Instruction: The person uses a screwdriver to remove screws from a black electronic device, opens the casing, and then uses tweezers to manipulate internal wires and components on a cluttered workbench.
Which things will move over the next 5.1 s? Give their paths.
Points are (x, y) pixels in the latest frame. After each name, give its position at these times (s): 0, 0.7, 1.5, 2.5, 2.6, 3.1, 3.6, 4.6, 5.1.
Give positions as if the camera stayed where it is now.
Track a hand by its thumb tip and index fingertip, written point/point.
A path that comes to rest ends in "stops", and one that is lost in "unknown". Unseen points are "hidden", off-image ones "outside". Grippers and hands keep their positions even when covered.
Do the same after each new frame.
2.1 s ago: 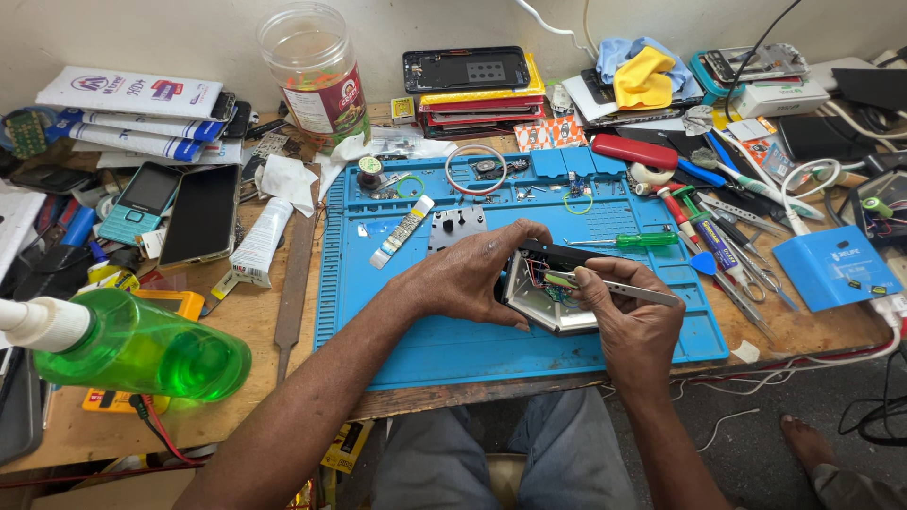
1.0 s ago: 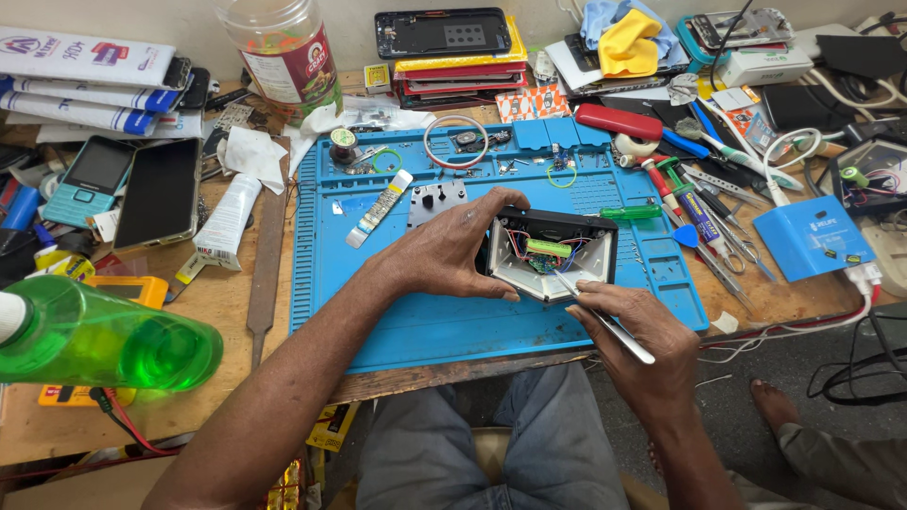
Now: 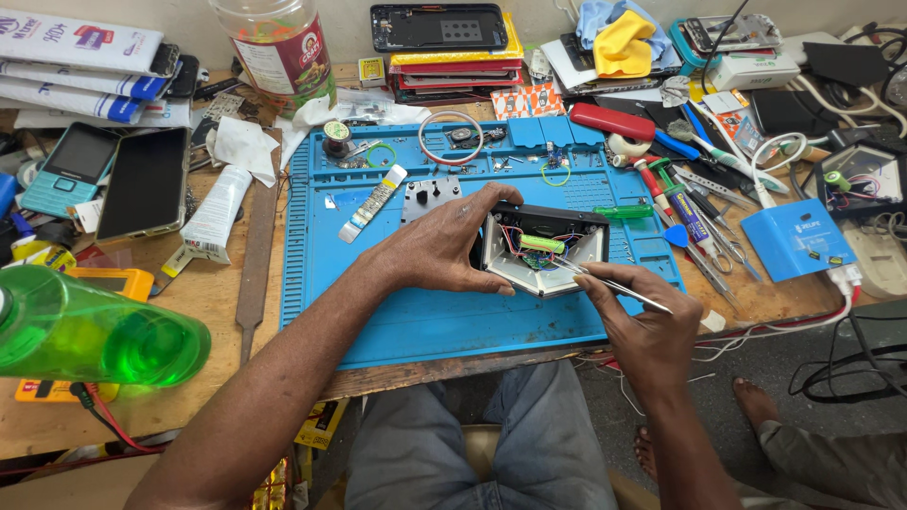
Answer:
green cylindrical battery: (541, 244) (541, 244) (541, 244) (541, 244) (541, 244) (541, 244) (541, 244) (541, 244) (553, 259)
metal tweezers: (612, 285) (592, 295) (572, 286) (661, 322) (660, 325) (657, 329) (649, 311) (646, 274) (634, 320)
right hand: (582, 281)/(591, 264) (564, 290)/(572, 269) (540, 281)/(548, 262) (631, 310)/(645, 298) (632, 310)/(645, 300) (638, 319)/(650, 308) (621, 301)/(635, 285) (615, 255)/(624, 246) (614, 300)/(628, 292)

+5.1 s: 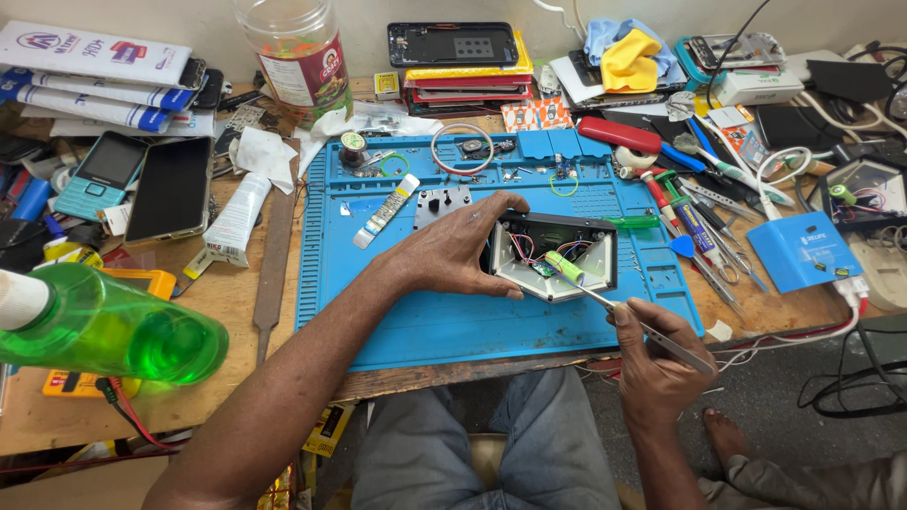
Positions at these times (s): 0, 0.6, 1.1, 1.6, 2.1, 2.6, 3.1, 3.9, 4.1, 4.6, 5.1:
black solar light housing with white interior: (551, 255) (555, 258) (554, 259) (551, 257) (549, 256) (546, 255) (552, 249) (550, 245) (548, 243) stops
green cylindrical battery: (564, 266) (558, 268) (576, 271) (598, 266) (573, 223) (568, 211) (587, 279) (591, 284) (593, 256) (546, 234) (543, 234)
metal tweezers: (642, 327) (673, 338) (605, 275) (645, 297) (613, 244) (606, 228) (634, 320) (650, 296) (645, 279) (570, 244) (564, 246)
left hand: (516, 302)/(523, 210) (528, 309)/(526, 211) (529, 309)/(527, 214) (528, 309)/(526, 214) (528, 304)/(523, 214) (527, 302)/(523, 210) (528, 297)/(527, 200) (523, 292)/(525, 201) (521, 286)/(524, 197) stops
right hand: (623, 308)/(637, 300) (690, 289)/(659, 300) (579, 289)/(605, 287) (592, 282)/(604, 284) (582, 236)/(599, 223) (577, 221)/(593, 208) (581, 299)/(599, 261) (590, 282)/(610, 256) (591, 267)/(602, 245) (564, 249)/(549, 221) (562, 251)/(553, 230)

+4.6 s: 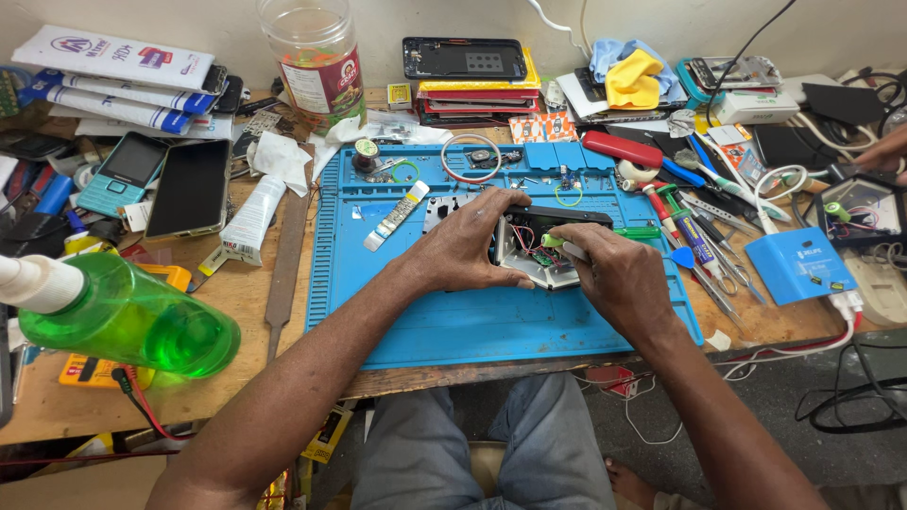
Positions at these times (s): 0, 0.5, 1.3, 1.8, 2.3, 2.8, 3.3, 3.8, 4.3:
metal tweezers: (575, 252) (570, 254) (576, 248) (575, 250) (571, 257) (568, 255) (619, 269) (600, 287) (581, 246)
right hand: (570, 257)/(556, 229) (567, 259)/(560, 238) (565, 247)/(566, 231) (564, 247)/(564, 226) (570, 251)/(557, 233) (567, 251)/(551, 238) (601, 266)/(594, 243) (596, 285)/(581, 259) (567, 246)/(568, 234)

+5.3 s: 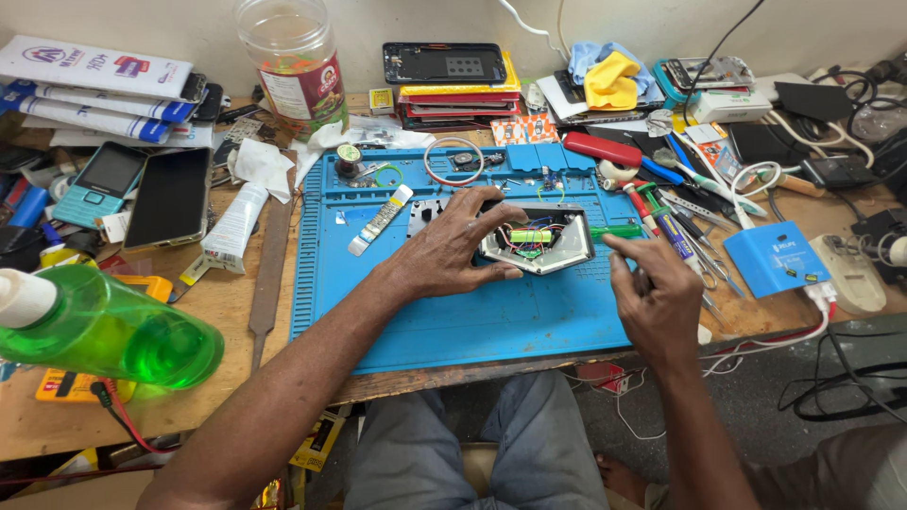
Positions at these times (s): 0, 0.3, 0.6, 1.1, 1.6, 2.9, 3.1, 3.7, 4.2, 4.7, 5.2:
black solar light housing with white interior: (537, 238) (536, 240) (528, 214) (452, 144) (457, 146) (454, 140) (505, 175) (536, 215) (538, 217) (540, 218) (527, 219)
green cylindrical battery: (530, 237) (530, 240) (524, 219) hidden hidden hidden (500, 186) (523, 212) (531, 214) (530, 214) (522, 217)
metal tweezers: (641, 283) (627, 306) (625, 322) (612, 319) (606, 319) (589, 308) (594, 315) (604, 313) (602, 312) (604, 313) (607, 307)
left hand: (517, 281)/(523, 221) (521, 289)/(541, 233) (510, 259)/(525, 216) (397, 149)/(458, 160) (406, 153)/(464, 158) (400, 164)/(463, 149) (482, 222)/(492, 176) (523, 277)/(517, 205) (522, 279)/(526, 213) (524, 282)/(525, 210) (513, 277)/(504, 178)
right hand: (613, 259)/(609, 235) (610, 281)/(612, 261) (609, 286)/(612, 266) (597, 289)/(603, 266) (593, 295)/(594, 268) (580, 285)/(584, 261) (584, 289)/(587, 267) (592, 285)/(594, 262) stops

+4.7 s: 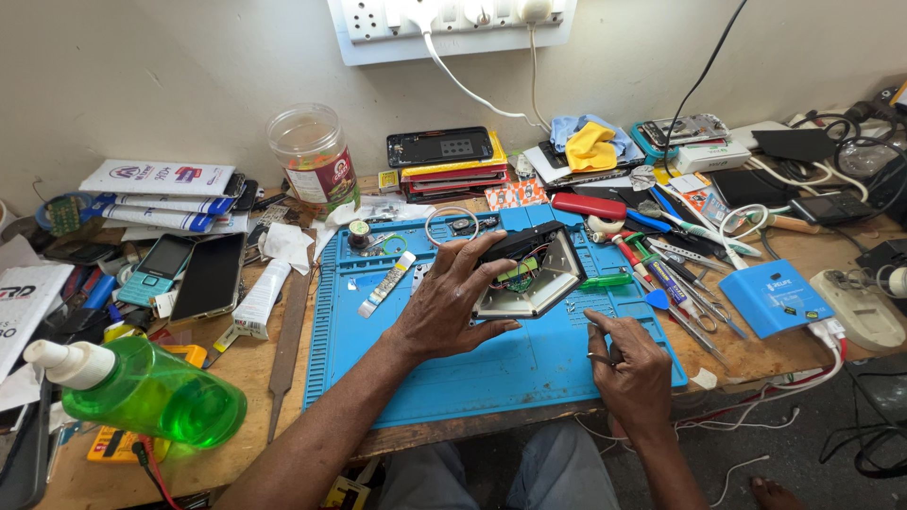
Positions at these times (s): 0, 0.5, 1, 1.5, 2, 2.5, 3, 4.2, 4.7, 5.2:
black solar light housing with white interior: (527, 271) (513, 273) (515, 287) (514, 285) (498, 230) (530, 196) (544, 191) (517, 186) stops
black solar light housing with loose wires: hidden hidden hidden hidden outside outside outside (566, 290) (518, 312) (519, 309)
green cylindrical battery: (517, 268) (508, 272) (510, 286) (511, 284) (492, 229) (523, 194) (537, 188) (516, 189) stops
green cylindrical battery: hidden hidden hidden hidden (879, 224) (879, 224) (879, 224) (540, 282) (511, 304) (583, 283)
metal tweezers: (605, 360) (607, 354) (517, 356) (528, 353) (586, 383) (587, 380) (588, 378) (596, 397) (532, 327) (567, 349)
left hand: (518, 333)/(511, 265) (508, 329)/(490, 237) (511, 339)/(501, 248) (509, 333)/(495, 244) (491, 281)/(472, 196) (514, 241)/(515, 164) (529, 249)/(531, 161) (523, 333)/(526, 241) (510, 355)/(507, 270) (513, 356)/(500, 267)
right hand: (590, 331)/(590, 310) (594, 331)/(591, 308) (484, 359)/(492, 301) (497, 349)/(508, 292) (558, 349)/(567, 323) (563, 346)/(569, 326) (569, 344)/(574, 329) (574, 348)/(577, 341) (519, 316)/(523, 297) (583, 294)/(584, 279)

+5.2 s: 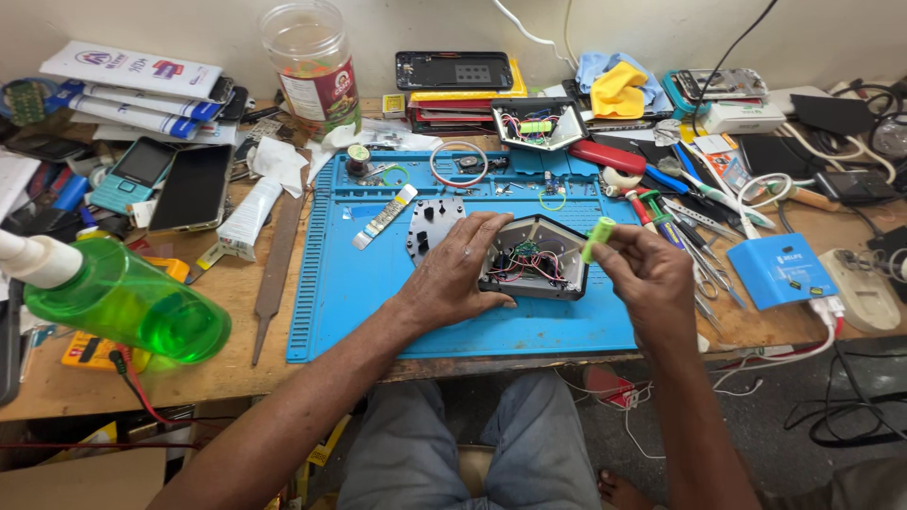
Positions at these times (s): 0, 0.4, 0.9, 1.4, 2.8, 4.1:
black solar light housing with loose wires: (534, 258) (538, 259) (537, 258) (531, 269) (552, 274) (549, 269)
green cylindrical battery: (597, 239) (566, 307) (565, 315) stops
metal tweezers: (568, 307) (595, 328) (602, 330) (581, 264) (576, 293) (656, 321)
left hand: (510, 308)/(509, 213) (512, 312)/(510, 214) (511, 313)/(512, 213) (503, 297)/(515, 227) (504, 284)/(516, 272) (539, 242)/(532, 239)
right hand: (593, 251)/(595, 236) (566, 321)/(566, 296) (569, 319)/(572, 298) (553, 259)/(578, 255) (571, 277)/(579, 272) (714, 314)/(641, 280)

